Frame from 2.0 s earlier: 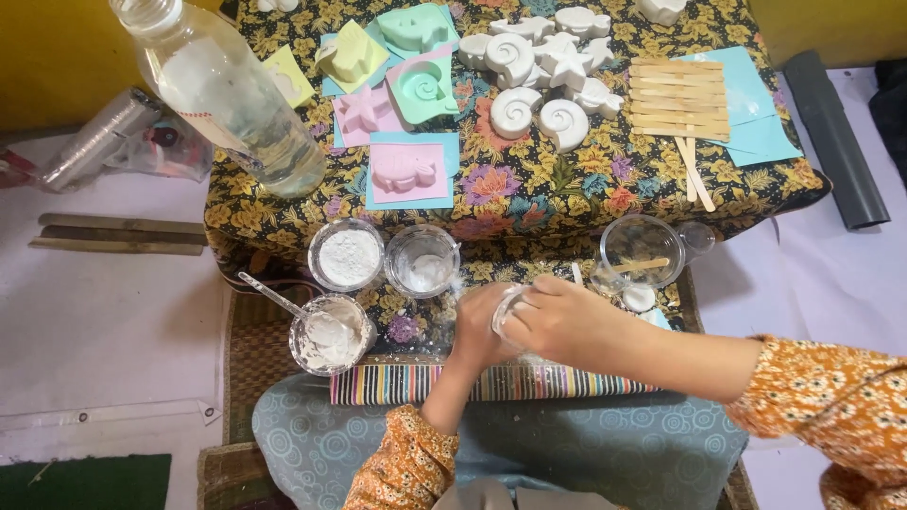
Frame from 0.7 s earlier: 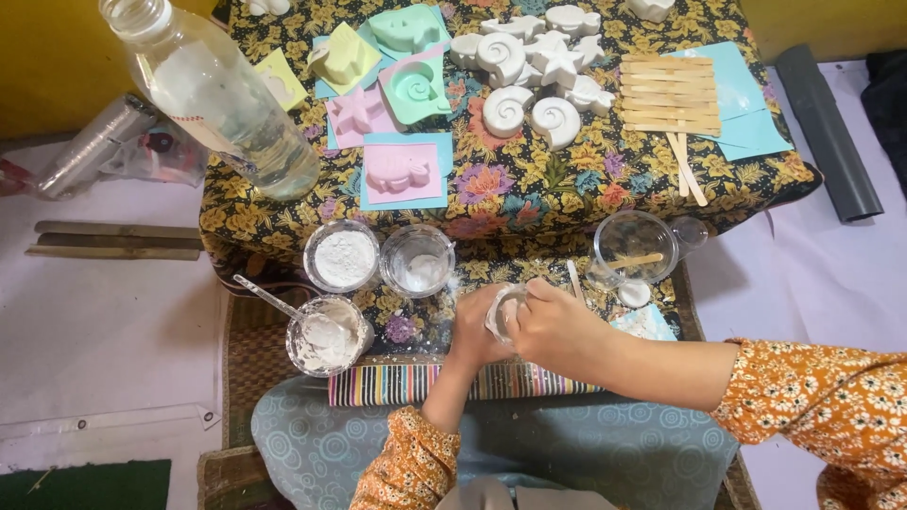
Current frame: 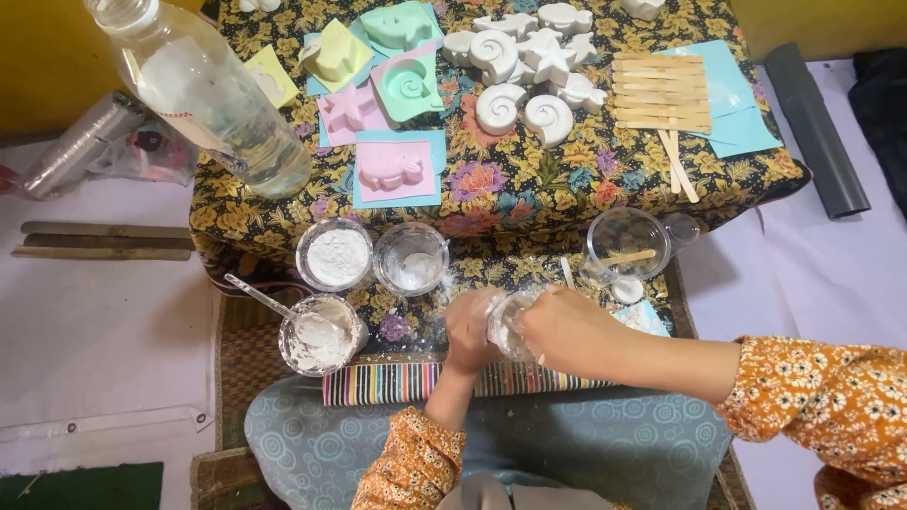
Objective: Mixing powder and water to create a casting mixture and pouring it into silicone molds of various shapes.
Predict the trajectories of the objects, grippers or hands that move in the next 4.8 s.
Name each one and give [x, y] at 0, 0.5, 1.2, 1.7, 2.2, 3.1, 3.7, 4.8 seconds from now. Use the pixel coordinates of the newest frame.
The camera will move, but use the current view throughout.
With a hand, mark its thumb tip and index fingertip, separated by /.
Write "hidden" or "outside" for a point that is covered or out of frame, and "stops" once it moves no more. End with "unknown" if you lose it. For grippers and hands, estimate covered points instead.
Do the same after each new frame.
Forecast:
clear plastic mixing cup with plaster: [513, 326] [489, 331] [499, 330] [510, 321] [504, 306] [490, 329] [486, 338] [493, 322]
plaster-coated wooden stirring stick: hidden [493, 318] [498, 329] [500, 318] [501, 309] [495, 338] hidden [514, 317]
left hand: [518, 312]/[501, 298] [502, 309]/[486, 298] [532, 340]/[514, 309] [521, 311]/[505, 295] [504, 296]/[484, 281] [512, 322]/[489, 299] [517, 331]/[497, 313] [513, 346]/[492, 302]
right hand: [527, 337]/[541, 344] [503, 324]/[515, 328] [529, 330]/[520, 330] [533, 321]/[534, 324] [522, 308]/[525, 315] [516, 334]/[523, 342] [503, 330]/[510, 338] [560, 318]/[557, 321]

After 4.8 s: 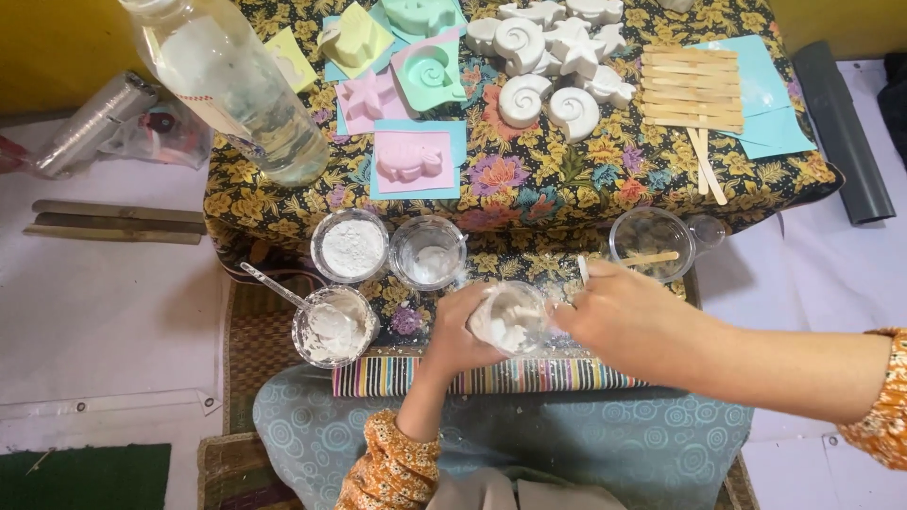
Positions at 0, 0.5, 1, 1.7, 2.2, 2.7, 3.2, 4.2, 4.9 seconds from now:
clear plastic mixing cup with plaster: [510, 319] [509, 316] [511, 306] [505, 340] [514, 335] [534, 324] [516, 334] stops
plaster-coated wooden stirring stick: [533, 315] [528, 312] [526, 320] hidden hidden [539, 327] [518, 342] hidden hidden
left hand: [530, 344]/[510, 298] [530, 319]/[493, 289] [521, 299]/[492, 282] [539, 369]/[532, 319] [543, 371]/[542, 318] [545, 334]/[529, 298] [528, 322]/[506, 294] [537, 323]/[510, 297] [543, 324]/[520, 299]
right hand: [580, 318]/[578, 321] [582, 337]/[554, 326] [551, 316]/[552, 329] [500, 369]/[512, 356] [524, 330]/[534, 327] [553, 338]/[567, 343] [549, 354]/[544, 356] [547, 328]/[549, 343] [543, 329]/[558, 345]

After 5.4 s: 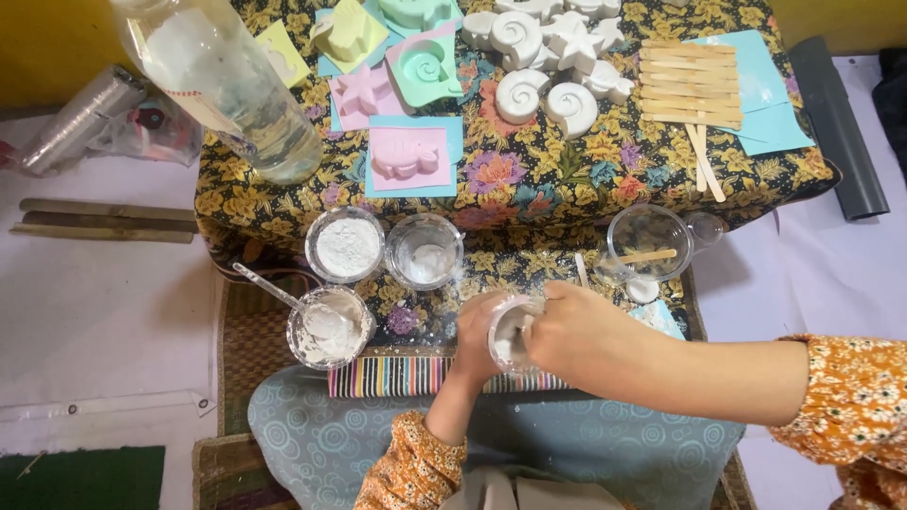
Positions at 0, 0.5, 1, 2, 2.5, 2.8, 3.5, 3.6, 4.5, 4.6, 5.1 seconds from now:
plaster-coated wooden stirring stick: hidden hidden hidden [533, 332] [528, 335] [525, 337] [553, 337] [563, 338] [521, 342] hidden hidden
left hand: [536, 325]/[518, 303] [545, 330]/[524, 306] [542, 330]/[524, 306] [536, 318]/[510, 286] [535, 320]/[517, 297] [538, 331]/[521, 298] [545, 343]/[515, 297] [547, 345]/[515, 296] [572, 371]/[547, 318] [570, 379]/[544, 322] [558, 339]/[536, 311]
right hand: [545, 330]/[558, 350] [549, 336]/[561, 352] [533, 327]/[546, 342] [564, 350]/[569, 366] [564, 331]/[570, 363] [555, 343]/[567, 352] [601, 349]/[573, 339] [621, 348]/[590, 334] [531, 357]/[540, 356] [532, 341]/[541, 347] [546, 334]/[553, 347]

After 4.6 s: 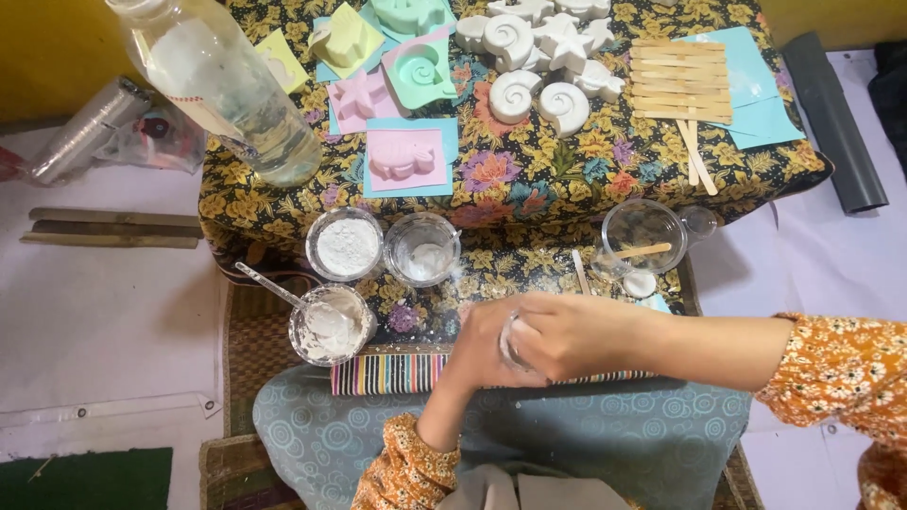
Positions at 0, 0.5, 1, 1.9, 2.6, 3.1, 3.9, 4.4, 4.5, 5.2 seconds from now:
clear plastic mixing cup with plaster: [517, 341] [524, 331] [529, 318] [523, 349] [526, 329] [520, 325] [513, 331] [510, 329] [502, 322] [499, 297]
plaster-coated wooden stirring stick: hidden hidden hidden hidden [541, 333] [529, 336] [548, 325] [550, 313] [546, 318] [339, 320]
left hand: [566, 372]/[540, 317] [556, 335]/[534, 308] [542, 303]/[527, 291] [550, 346]/[532, 324] [545, 326]/[523, 299] [549, 344]/[514, 292] [540, 334]/[508, 298] [538, 340]/[493, 297] [534, 336]/[485, 292] [521, 301]/[502, 268]
right hand: [528, 336]/[537, 342] [544, 331]/[551, 343] [534, 321]/[554, 331] [530, 361]/[542, 356] [567, 343]/[571, 346] [560, 355]/[554, 349] [579, 318]/[599, 340] [593, 326]/[592, 325] [581, 339]/[582, 335] [351, 318]/[360, 320]

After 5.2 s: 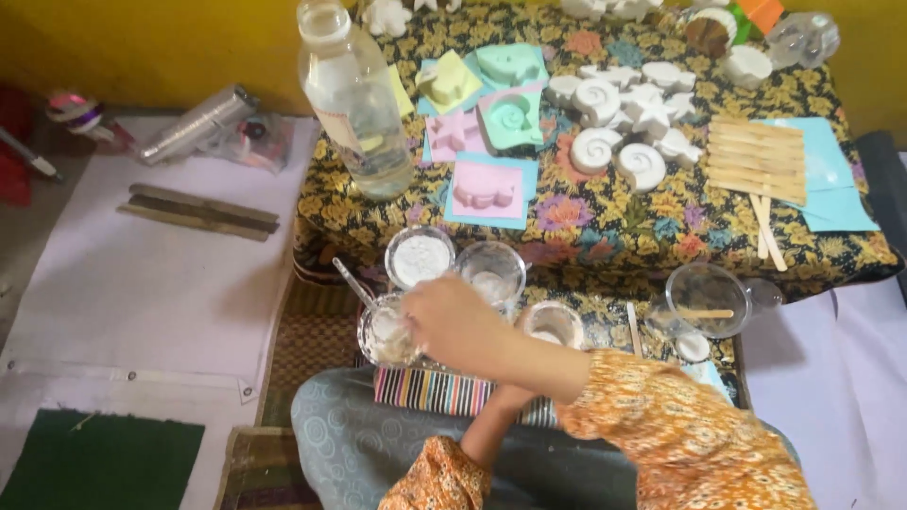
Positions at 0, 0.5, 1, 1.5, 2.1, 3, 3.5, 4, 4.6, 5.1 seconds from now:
clear plastic mixing cup with plaster: [550, 330] [548, 328] [549, 334] [542, 336] [513, 357] [509, 369] [517, 358] [556, 370] [573, 359] [557, 348]
plaster-coated wooden stirring stick: [397, 326] [412, 308] stops
metal spoon: [357, 288] [357, 288] [357, 288] [357, 288] [357, 288] [473, 323] [547, 346] [571, 378] [598, 368] [586, 377]
green snail silicone mold on pink paper: [510, 120] [510, 120] [509, 119] [588, 192] [566, 334] [578, 327] stops
left hand: [572, 337]/[557, 303] [573, 354]/[548, 303] [567, 364]/[537, 308] [563, 357]/[547, 312] [532, 375]/[522, 335] [531, 373]/[503, 322] [536, 376]/[515, 336] [577, 399]/[572, 342] [560, 334]/[580, 327] [531, 337]/[551, 323]
right hand: [413, 325]/[419, 328] [594, 94]/[590, 76] [520, 98]/[536, 101] [620, 173]/[626, 164] [588, 325]/[603, 295] [367, 326]/[362, 320] [609, 339]/[610, 331] [576, 387]/[577, 384] [602, 362]/[610, 372] [603, 366]/[609, 367]

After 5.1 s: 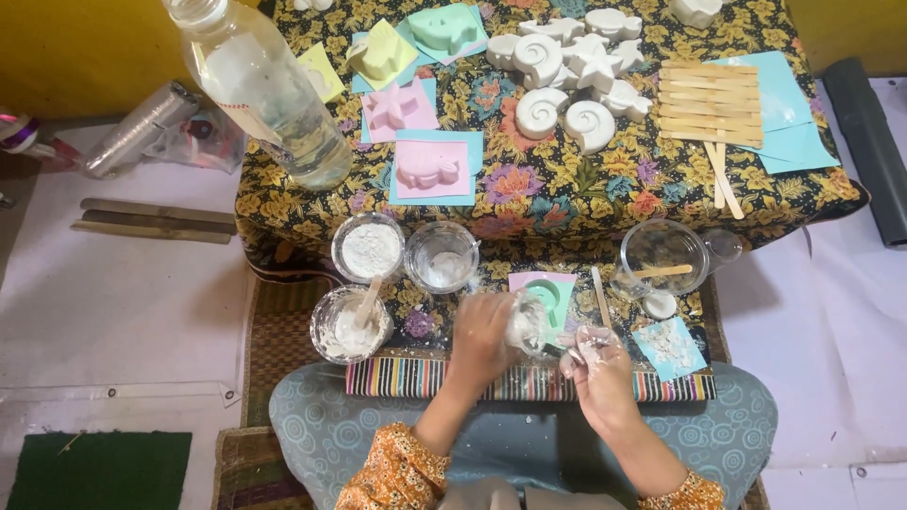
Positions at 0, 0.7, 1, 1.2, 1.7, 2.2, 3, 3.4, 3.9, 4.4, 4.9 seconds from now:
clear plastic mixing cup with plaster: [526, 324] [468, 324] [468, 330] [468, 328] [474, 334] [510, 337] [514, 355] [530, 344] [546, 330] [556, 327] [531, 321]
metal spoon: [561, 348] [554, 319] [560, 325] [558, 319] [560, 317] [540, 368] [528, 364] [549, 342] [581, 328] [581, 340] [577, 342]
left hand: [499, 316]/[516, 299] [494, 341]/[464, 302] [493, 343]/[466, 306] [491, 346]/[465, 306] [492, 353]/[468, 313] [528, 333]/[492, 306] [536, 368]/[532, 322] [552, 352]/[546, 316] [527, 307]/[541, 300] [548, 304]/[557, 296] [501, 313]/[513, 293]
right hand: [576, 337]/[583, 337] [582, 353]/[582, 345] [586, 359]/[589, 350] [588, 351]/[588, 343] [590, 342]/[590, 336] [557, 384]/[552, 372] [545, 394]/[546, 384] [561, 348]/[562, 350] [599, 330]/[602, 337] [585, 339]/[588, 330] [603, 350]/[609, 339]

